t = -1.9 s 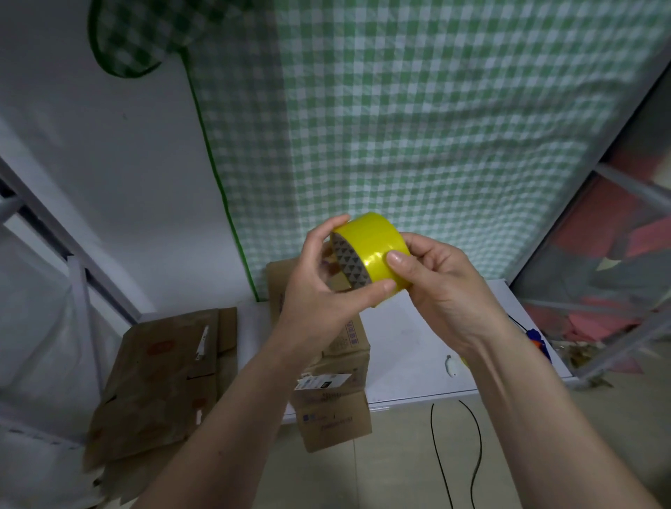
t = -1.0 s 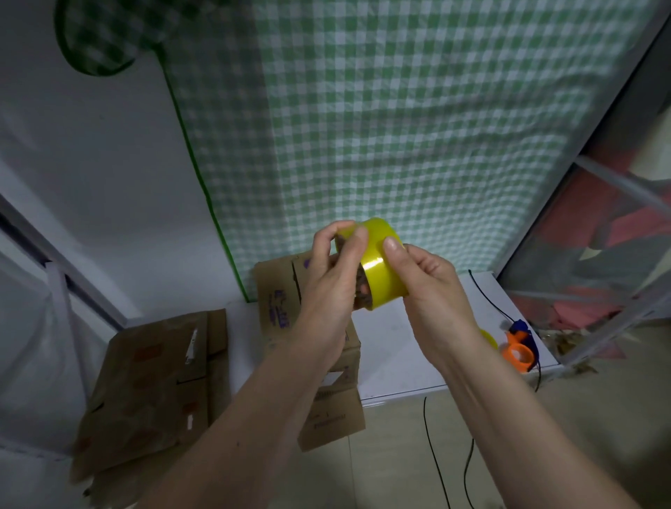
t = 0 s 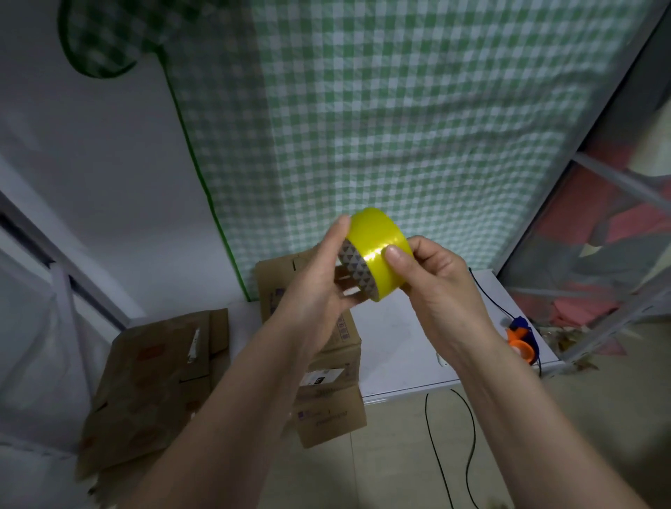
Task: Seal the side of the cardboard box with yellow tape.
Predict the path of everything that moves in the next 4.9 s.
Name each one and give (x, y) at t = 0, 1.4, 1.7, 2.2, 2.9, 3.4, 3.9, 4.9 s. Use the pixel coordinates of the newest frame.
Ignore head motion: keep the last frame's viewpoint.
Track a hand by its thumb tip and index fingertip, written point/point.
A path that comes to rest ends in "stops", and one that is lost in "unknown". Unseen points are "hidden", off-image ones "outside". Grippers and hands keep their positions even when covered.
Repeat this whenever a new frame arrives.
yellow tape roll: (374, 254) (389, 250) (403, 251) (410, 294) (404, 283) (396, 292) (419, 285) (404, 290)
left hand: (357, 219)/(361, 234) (380, 239)/(383, 238) (377, 235)/(391, 241) (437, 290)/(412, 246) (401, 275)/(407, 264) (421, 290)/(403, 261) (386, 275)/(402, 258) (419, 282)/(401, 267)
right hand: (379, 252)/(383, 264) (408, 253)/(399, 251) (419, 266)/(415, 258) (427, 234)/(431, 295) (419, 293)/(407, 270) (412, 306)/(406, 277) (450, 307)/(435, 276) (416, 305)/(404, 286)

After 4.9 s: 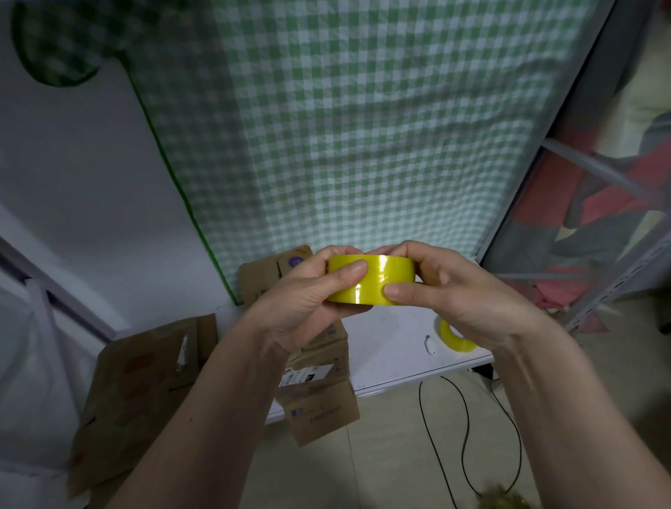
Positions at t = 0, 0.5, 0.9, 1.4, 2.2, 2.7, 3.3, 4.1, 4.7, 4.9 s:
yellow tape roll: (371, 279) (369, 279) (372, 278) (378, 285) (443, 288) (444, 285) (439, 291) (441, 294) stops
left hand: (382, 270)/(370, 258) (368, 267)/(369, 258) (374, 264)/(371, 256) (376, 270)/(376, 264) (442, 276)/(429, 262) (443, 273)/(433, 258) (437, 278)/(426, 263) (450, 280)/(431, 264) (450, 286)/(426, 265) (451, 287)/(425, 264)
right hand: (382, 292)/(371, 275) (379, 294)/(378, 285) (390, 288)/(383, 282) (381, 291)/(386, 290) (462, 286)/(454, 290) (465, 276)/(458, 287) (460, 277)/(452, 292) (465, 270)/(460, 291) stops

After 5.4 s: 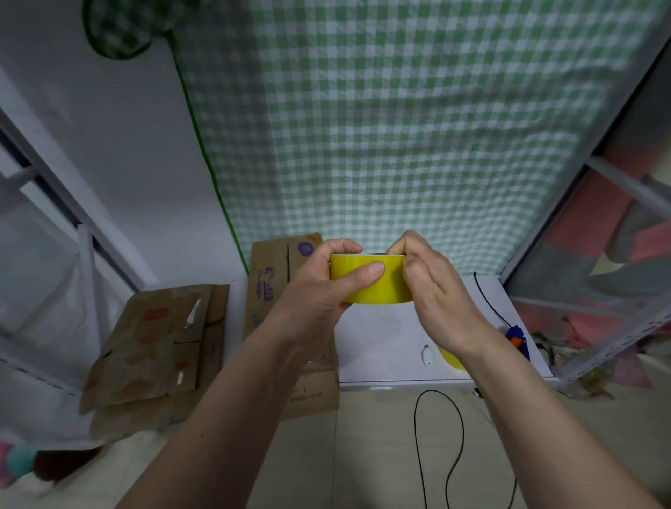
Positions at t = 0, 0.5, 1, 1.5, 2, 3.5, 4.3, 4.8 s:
yellow tape roll: (371, 278) (360, 256) (354, 240) (363, 257) (358, 252) (356, 245) (363, 263) (356, 282)
left hand: (386, 272)/(367, 248) (388, 254)/(350, 235) (389, 264)/(344, 238) (392, 256)/(353, 239) (382, 253)/(346, 239) (382, 244)/(347, 229) (371, 272)/(356, 249) (331, 259)/(339, 265)
right hand: (403, 259)/(387, 272) (411, 238)/(404, 231) (393, 245)/(396, 242) (405, 256)/(407, 262) (390, 249)/(393, 235) (404, 235)/(398, 242) (388, 253)/(382, 261) (396, 248)/(383, 236)

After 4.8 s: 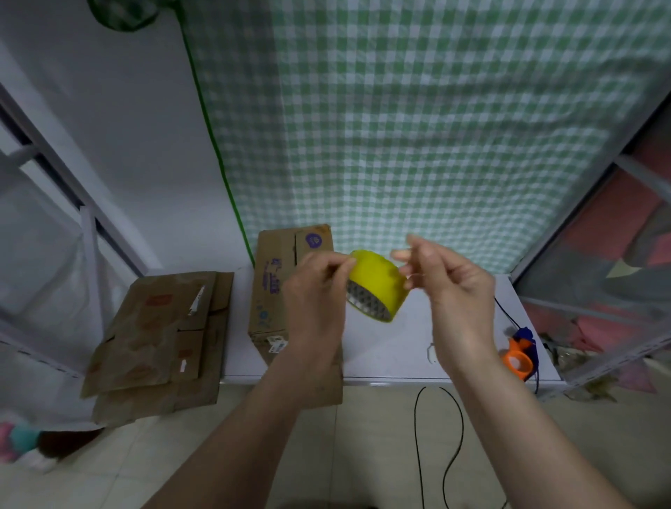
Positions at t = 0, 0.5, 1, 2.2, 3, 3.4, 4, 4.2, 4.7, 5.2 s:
yellow tape roll: (375, 285) (381, 269) (353, 287) (358, 315) (357, 310) (360, 312) (365, 314) (377, 318) (378, 321) (382, 321)
left hand: (348, 259)/(357, 266) (329, 263)/(331, 268) (277, 280)/(276, 297) (244, 328)/(245, 334) (238, 325)/(241, 332) (248, 327)/(250, 336) (305, 352)/(297, 311) (299, 357)/(298, 310) (329, 349)/(329, 307) (347, 336)/(349, 300)
right hand: (421, 252)/(409, 238) (396, 286)/(395, 258) (357, 294)/(361, 272) (375, 318)/(370, 296) (375, 313)/(369, 292) (379, 315)/(372, 294) (383, 318)/(376, 293) (393, 324)/(388, 303) (394, 325)/(392, 307) (400, 333)/(388, 309)

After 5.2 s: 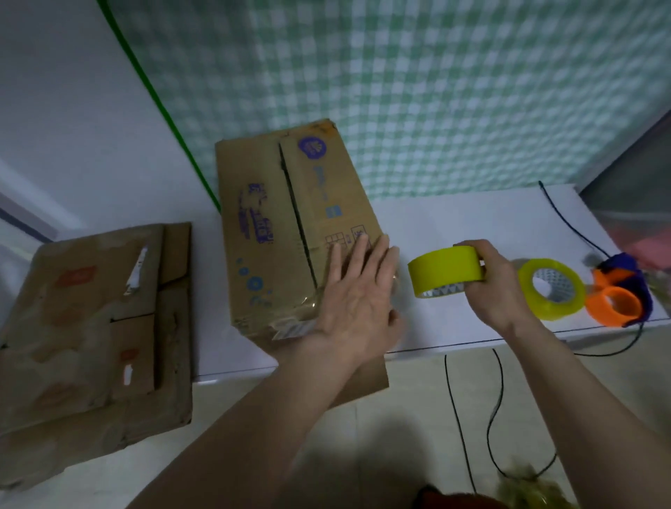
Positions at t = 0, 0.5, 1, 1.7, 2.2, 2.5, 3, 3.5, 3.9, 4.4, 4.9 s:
yellow tape roll: (446, 271) (444, 259) (447, 271) (421, 277) (428, 266) (437, 260) (466, 252) (454, 236) (459, 294) (439, 300) (441, 311)
small white box cutter: hidden hidden hidden (494, 295) (481, 323) (440, 325) (428, 282) (454, 307) (484, 316) (477, 310) (479, 315)
left hand: (397, 307)/(392, 242) (412, 316)/(411, 249) (452, 297)/(413, 264) (445, 294)/(418, 252) (451, 279)/(426, 258) (441, 253)/(431, 255) (450, 252)/(443, 251) (450, 236)/(443, 233) (460, 312)/(448, 310) (434, 322)/(429, 312) (386, 333)/(395, 299)
right hand: (479, 288)/(454, 251) (462, 268)/(462, 247) (474, 274)/(474, 250) (485, 304)/(497, 297) (468, 322)/(461, 308) (436, 323)/(427, 304) (420, 280)/(424, 264) (449, 302)/(448, 293) (481, 316)/(484, 309) (479, 310)/(482, 303) (461, 319)/(450, 301)

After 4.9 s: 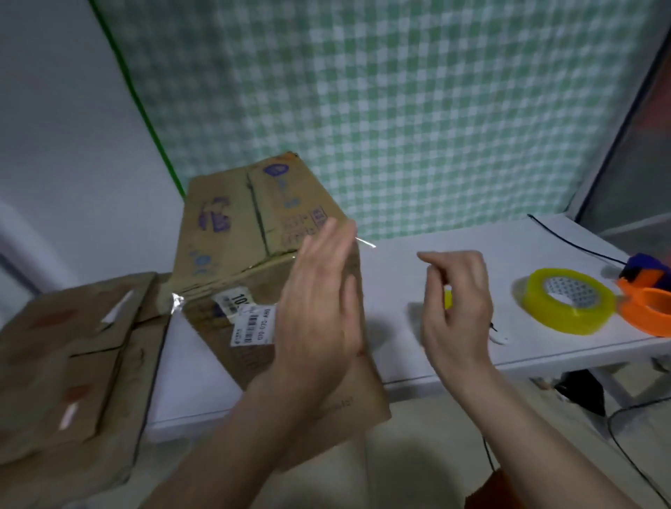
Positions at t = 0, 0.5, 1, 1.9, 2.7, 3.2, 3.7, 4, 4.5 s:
cardboard box with purple print: (270, 292) (270, 292) (270, 292) (270, 292) (270, 292) (272, 269) (241, 286) (254, 277) (237, 244)
left hand: (346, 272)/(349, 226) (285, 258)/(284, 217) (279, 260)/(275, 228) (207, 326)/(185, 248) (137, 246)/(184, 250) (206, 244)/(187, 214) (123, 199)/(107, 195) (214, 313)/(159, 267) (136, 177)/(97, 162)
right hand: (440, 267)/(424, 252) (341, 202)/(321, 206) (296, 236)/(302, 198) (168, 298)/(189, 256) (153, 280)/(176, 256) (346, 206)/(325, 202) (272, 254)/(282, 242) (372, 185)/(399, 191) (327, 256)/(343, 268)

